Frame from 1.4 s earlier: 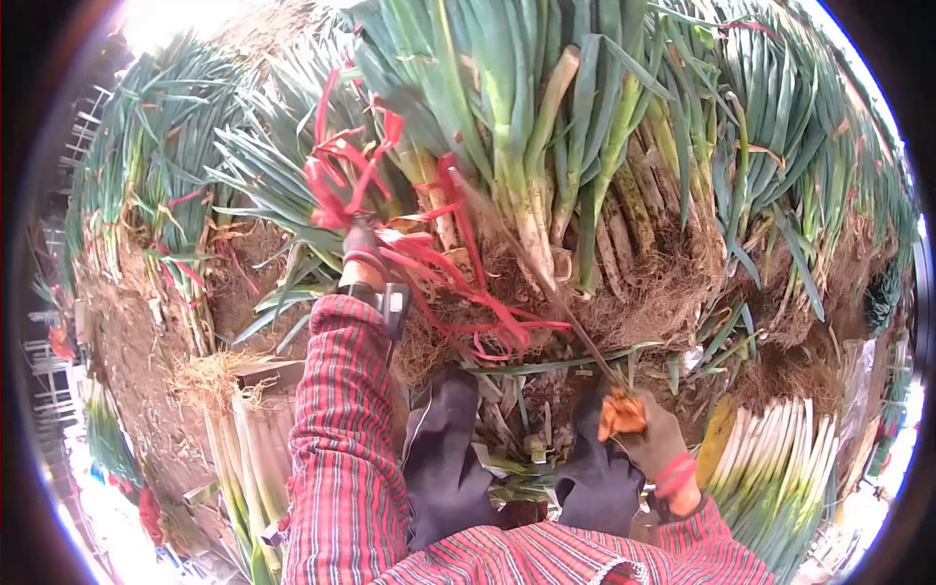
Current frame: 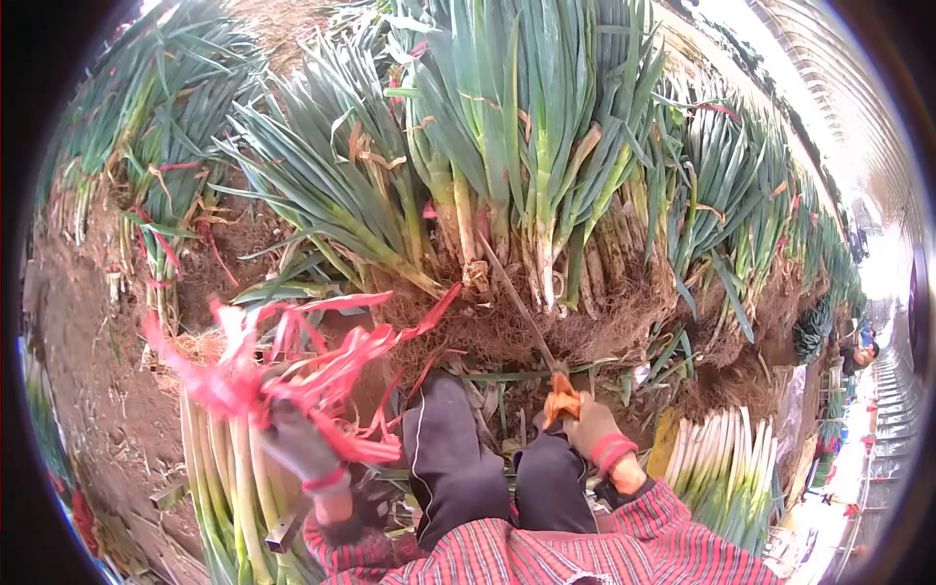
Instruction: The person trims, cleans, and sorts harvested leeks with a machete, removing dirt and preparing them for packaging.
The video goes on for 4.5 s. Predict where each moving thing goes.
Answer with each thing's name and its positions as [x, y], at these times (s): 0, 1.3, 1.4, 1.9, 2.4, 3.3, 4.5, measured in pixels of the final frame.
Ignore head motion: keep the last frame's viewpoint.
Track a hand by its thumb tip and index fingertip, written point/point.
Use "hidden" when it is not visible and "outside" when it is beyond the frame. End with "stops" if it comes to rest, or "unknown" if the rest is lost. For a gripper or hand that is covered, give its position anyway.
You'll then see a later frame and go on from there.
bunch of red plastic twine: [292, 377] [420, 236] [381, 220] [428, 221] [432, 240] [440, 246] [440, 234]
machete with orange-wrapped handle: [526, 319] [552, 265] [553, 266] [548, 263] [547, 259] [540, 256] [540, 256]
left hand: [261, 403]/[258, 385] [411, 208]/[407, 218] [374, 203]/[378, 210] [403, 218]/[400, 204] [407, 221]/[401, 220] [422, 225]/[418, 193] [424, 223]/[422, 194]
right hand: [564, 417]/[577, 402] [583, 401]/[585, 380] [583, 400]/[585, 377] [582, 394]/[585, 371] [585, 387]/[586, 366] [581, 377]/[585, 357] [582, 376]/[583, 354]

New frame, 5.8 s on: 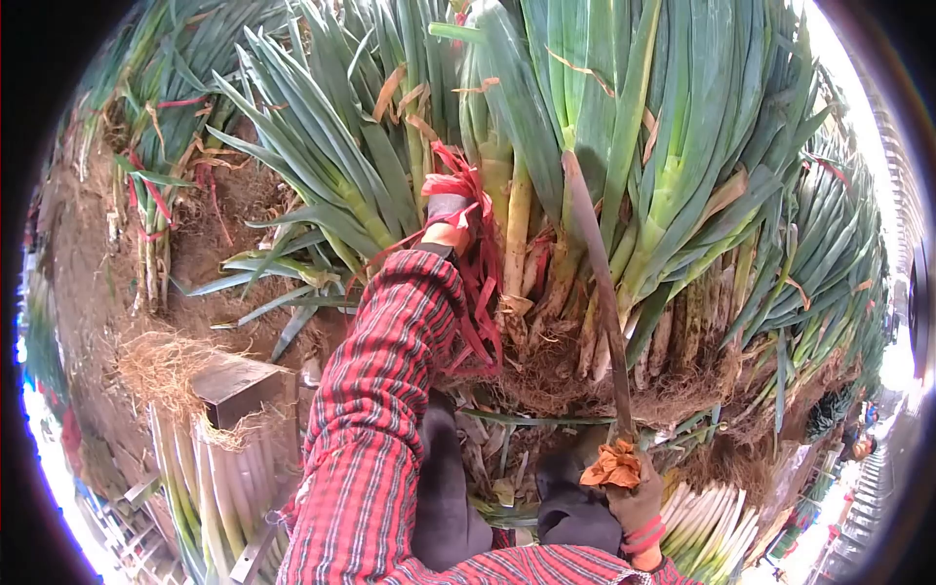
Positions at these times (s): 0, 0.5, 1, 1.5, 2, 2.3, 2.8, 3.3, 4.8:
bunch of red plastic twine: [468, 219] [393, 325] [254, 429] [495, 298] [441, 273] [432, 279] [331, 204] outside hidden
machete with orange-wrapped handle: [607, 300] [606, 293] [457, 173] [566, 55] [518, 40] [501, 2] [484, 9] [789, 6] [796, 222]
left hand: [483, 189]/[473, 182] [419, 330]/[411, 309] [384, 401]/[379, 374] [515, 307]/[521, 286] [442, 248]/[460, 244] [437, 261]/[449, 246] [384, 215]/[400, 211] outside unknown
right hand: [605, 478]/[621, 453] [601, 481]/[618, 453] [549, 364]/[563, 310] [602, 223]/[630, 196] [544, 192]/[573, 165] [525, 86]/[548, 75] [596, 159]/[604, 131] [728, 105]/[720, 100] [675, 349]/[670, 333]

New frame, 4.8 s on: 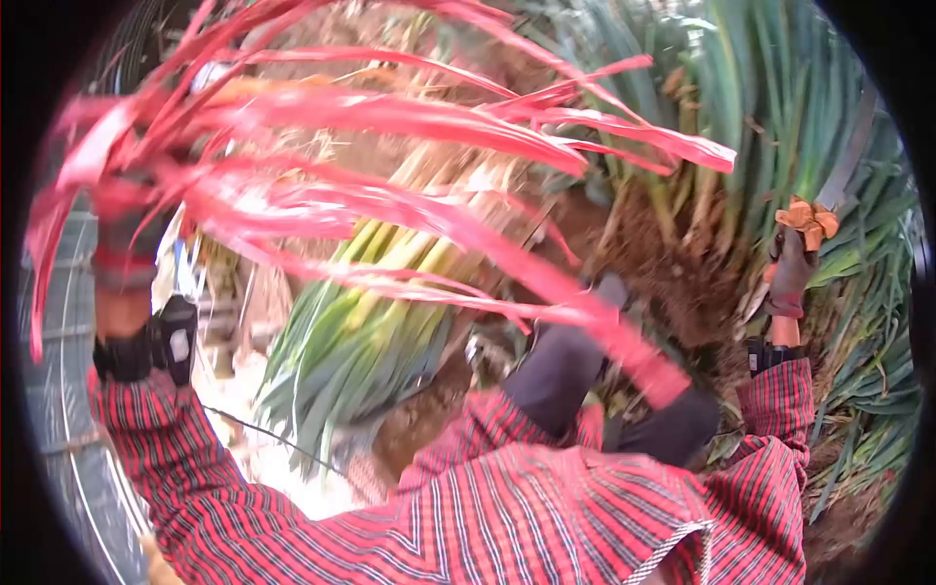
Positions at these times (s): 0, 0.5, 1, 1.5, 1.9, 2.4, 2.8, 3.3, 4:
bunch of red plastic twine: [249, 161] [194, 512] [240, 550] hidden hidden hidden hidden hidden hidden
machete with orange-wrapped handle: [839, 175] [763, 287] [715, 308] [847, 426] [755, 501] [636, 550] hidden hidden hidden
leek: hidden hidden hidden hidden hidden hidden hidden [830, 360] [785, 218]
left hand: [257, 234]/[265, 212] [199, 500]/[198, 492] [232, 502]/[230, 494] [263, 338]/[262, 321] [292, 278]/[296, 254] [386, 427]/[419, 408] outside [722, 266]/[754, 240] [704, 327]/[706, 315]
right hand: [790, 225]/[789, 221] [746, 307]/[746, 295] [704, 304]/[693, 290] [751, 466]/[759, 458] [691, 517]/[700, 516] [610, 550]/[612, 560] [664, 561]/[668, 562] [745, 397]/[752, 383] [761, 276]/[776, 275]

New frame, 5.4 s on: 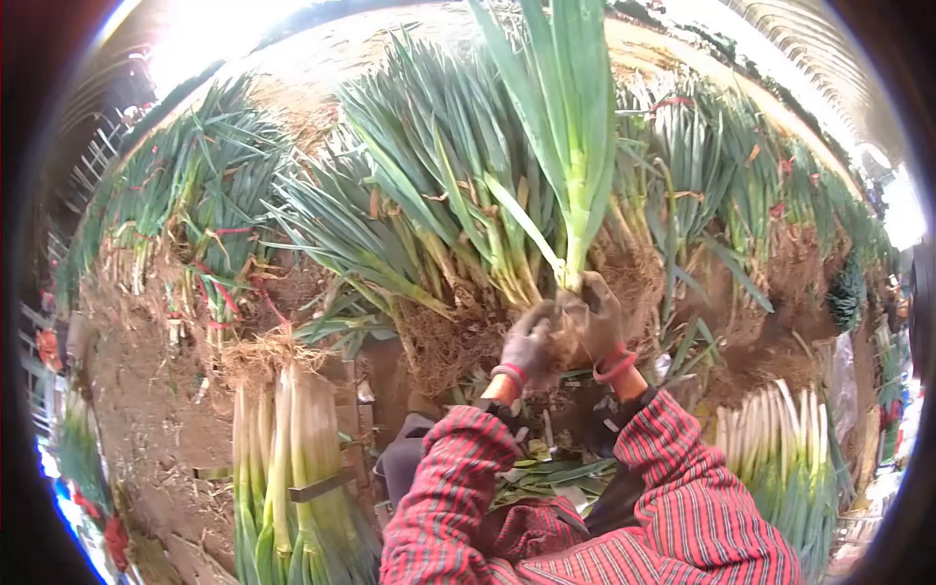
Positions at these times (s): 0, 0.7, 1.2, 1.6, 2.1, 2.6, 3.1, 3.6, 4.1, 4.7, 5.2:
leek: [578, 234] [769, 191] [594, 256] [495, 296] [425, 307] [367, 333] [395, 338] [391, 345] [403, 353] [451, 355] [441, 348]
left hand: [549, 326]/[551, 307] [499, 363]/[497, 349] [488, 257]/[492, 246] [469, 289]/[469, 270] [428, 274]/[430, 262] [385, 309]/[397, 277] [424, 295]/[411, 289] [422, 296]/[416, 303] [433, 301]/[426, 302] [452, 322]/[460, 304] [439, 313]/[446, 286]
right hand: [564, 292]/[568, 282] [711, 229]/[708, 211] [554, 318]/[557, 306] [506, 351]/[513, 327] [533, 412]/[532, 405] [512, 427]/[524, 394] [460, 365]/[470, 360] [446, 358]/[451, 343] [462, 350]/[468, 345] [503, 334]/[506, 337] [532, 374]/[535, 362]

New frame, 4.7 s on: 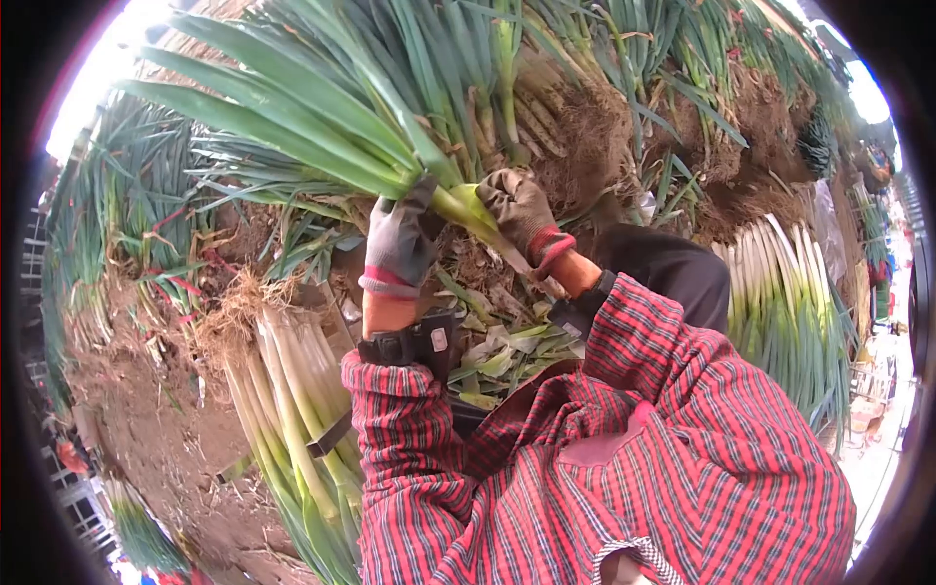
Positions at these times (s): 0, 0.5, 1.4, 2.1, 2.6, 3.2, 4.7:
leek: [431, 195] [405, 183] [370, 189] [369, 218] [365, 233] [331, 209] [730, 154]
left hand: [420, 187]/[423, 166] [402, 171]/[401, 144] [346, 170]/[342, 162] [341, 178]/[335, 177] [331, 190]/[334, 191] [300, 185]/[291, 180] [579, 264]/[571, 232]
right hand: [480, 186]/[485, 190] [524, 227]/[522, 214] [463, 254]/[461, 243] [484, 248]/[480, 249] [581, 300]/[573, 289] [626, 272]/[633, 254] [754, 117]/[753, 122]

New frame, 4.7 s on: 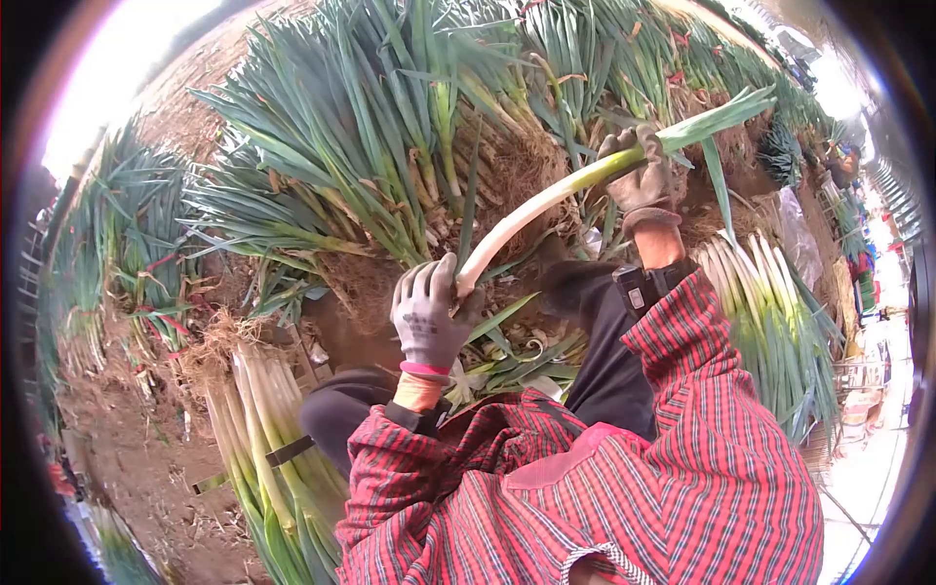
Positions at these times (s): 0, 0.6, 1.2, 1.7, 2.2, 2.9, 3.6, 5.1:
leek: [607, 167] [652, 196] [662, 220] [629, 224] [633, 231] [614, 228] [594, 224] [609, 222]
left hand: [471, 289]/[456, 261] [472, 293]/[461, 289] [575, 296]/[575, 278] [551, 296]/[551, 277] [533, 277]/[529, 284] [534, 300]/[536, 262] [521, 290]/[515, 282] [468, 306]/[440, 289]
right hand: [641, 127]/[643, 132] [671, 170]/[665, 175] [685, 191]/[658, 175] [646, 190]/[624, 178] [646, 187]/[635, 180] [643, 184]/[631, 185] [600, 192]/[598, 194] [647, 170]/[632, 168]

